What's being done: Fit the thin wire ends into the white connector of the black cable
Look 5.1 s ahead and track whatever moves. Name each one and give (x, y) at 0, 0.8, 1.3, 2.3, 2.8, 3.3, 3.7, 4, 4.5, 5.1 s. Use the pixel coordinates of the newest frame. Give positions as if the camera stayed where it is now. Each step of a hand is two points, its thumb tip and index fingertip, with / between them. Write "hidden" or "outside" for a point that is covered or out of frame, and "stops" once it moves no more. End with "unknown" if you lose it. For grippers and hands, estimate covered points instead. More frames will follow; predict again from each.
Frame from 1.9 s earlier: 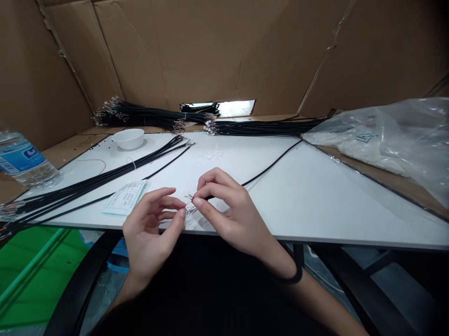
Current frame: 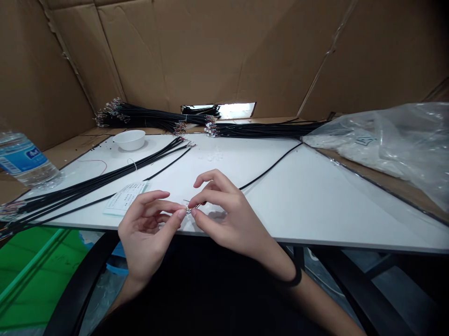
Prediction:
left hand: (187, 207)/(170, 196) (186, 204)/(179, 192) (187, 207)/(192, 201) stops
right hand: (197, 208)/(189, 213) (197, 204)/(196, 215) (199, 204)/(199, 215) (200, 204)/(200, 214) (198, 205)/(199, 215) (197, 207)/(197, 216) (197, 206)/(194, 217) (196, 204)/(195, 217) (204, 206)/(194, 209) (200, 202)/(194, 210)

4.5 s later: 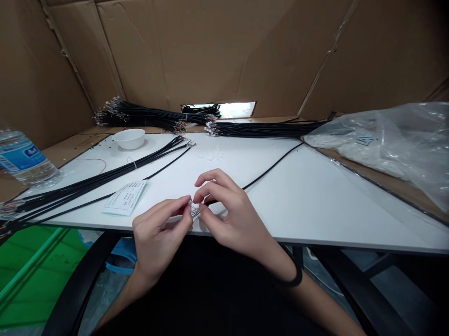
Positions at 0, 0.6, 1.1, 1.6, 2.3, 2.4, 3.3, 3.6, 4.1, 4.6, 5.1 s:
left hand: (189, 207)/(194, 199) (189, 208)/(192, 197) (189, 209)/(192, 198) (192, 207)/(194, 199) (190, 212)/(195, 198) (191, 212)/(197, 200) (184, 204)/(187, 200) (183, 203)/(185, 199) (183, 205)/(186, 199) (184, 217)/(180, 202) (188, 214)/(180, 197)
right hand: (205, 205)/(195, 208) (201, 201)/(195, 209) (201, 202)/(195, 209) (201, 204)/(194, 211) (203, 204)/(197, 211) (202, 204)/(196, 211) (203, 212)/(195, 212) (197, 215)/(193, 219) (198, 215)/(193, 220) (203, 210)/(193, 215) (199, 214)/(191, 215)

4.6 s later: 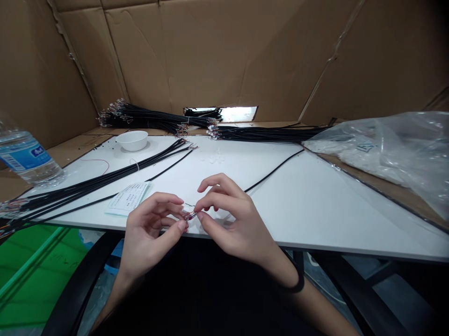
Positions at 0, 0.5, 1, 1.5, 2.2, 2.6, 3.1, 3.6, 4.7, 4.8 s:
left hand: (186, 219)/(183, 204) (190, 216)/(183, 200) (185, 206)/(185, 203) (188, 206)/(191, 208) (192, 208)/(195, 212) (192, 208)/(196, 211) (192, 209)/(196, 212) (192, 208)/(195, 208) (190, 218)/(191, 218) (190, 218)/(190, 219)
right hand: (205, 213)/(196, 217) (202, 216)/(194, 217) (195, 213)/(195, 218) (197, 213)/(198, 222) (195, 218)/(201, 228) (195, 219)/(201, 228) (197, 215)/(201, 226) (195, 215)/(199, 225) (200, 204)/(201, 218) (200, 204)/(201, 218)

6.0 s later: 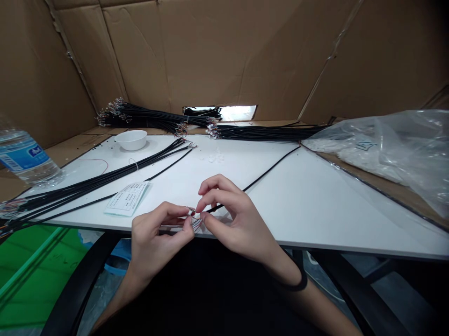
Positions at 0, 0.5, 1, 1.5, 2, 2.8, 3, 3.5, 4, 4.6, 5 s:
left hand: (188, 217)/(189, 214) (187, 215)/(188, 211) (187, 216)/(191, 210) (189, 218)/(194, 215) (187, 212)/(187, 212) (188, 208)/(191, 205) (189, 208)/(191, 206) (191, 214)/(191, 219) (194, 211)/(192, 221) (193, 219)/(193, 222) (193, 213)/(192, 213)
right hand: (207, 212)/(197, 215) (206, 213)/(195, 218) (207, 212)/(197, 217) (207, 212)/(197, 219) (206, 209)/(196, 213) (198, 206)/(195, 211) (198, 208)/(192, 211) (196, 213)/(194, 217) (196, 213)/(195, 218) (196, 212)/(196, 219) (203, 213)/(193, 218)

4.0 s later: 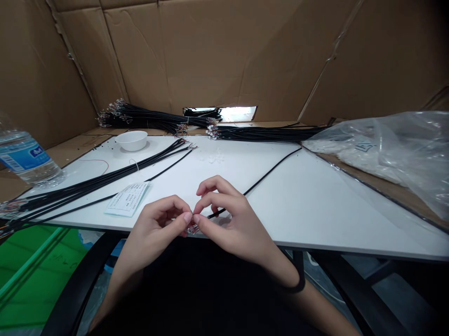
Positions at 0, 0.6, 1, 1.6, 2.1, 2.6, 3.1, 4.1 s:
black cable with thin wire ends and white connector: (250, 189) (249, 189) (249, 189) (247, 187) (247, 188) (250, 187) (255, 196) (257, 199)
left hand: (195, 211)/(192, 221) (194, 219)/(194, 222) (193, 213)/(192, 214) (188, 212)/(185, 211) (189, 210)/(185, 209) (187, 207)/(186, 203) (188, 205)/(188, 201) (185, 207)/(188, 196)
right hand: (197, 214)/(195, 218) (197, 212)/(196, 220) (203, 213)/(194, 219) (202, 215)/(185, 218) (201, 213)/(188, 218) (205, 207)/(200, 213) (201, 209)/(197, 214) (198, 213)/(196, 215)

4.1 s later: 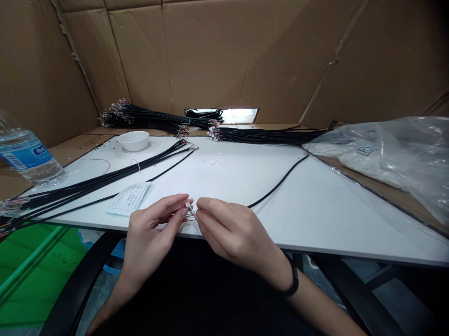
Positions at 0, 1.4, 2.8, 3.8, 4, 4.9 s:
left hand: (187, 208)/(190, 197) (186, 212)/(189, 198) (185, 213)/(189, 203) (189, 216)/(191, 212) (190, 217)/(193, 214) (194, 218)/(200, 217)
right hand: (200, 215)/(197, 217) (201, 216)/(197, 221) (202, 218)/(197, 222) (208, 217)/(205, 228) stops

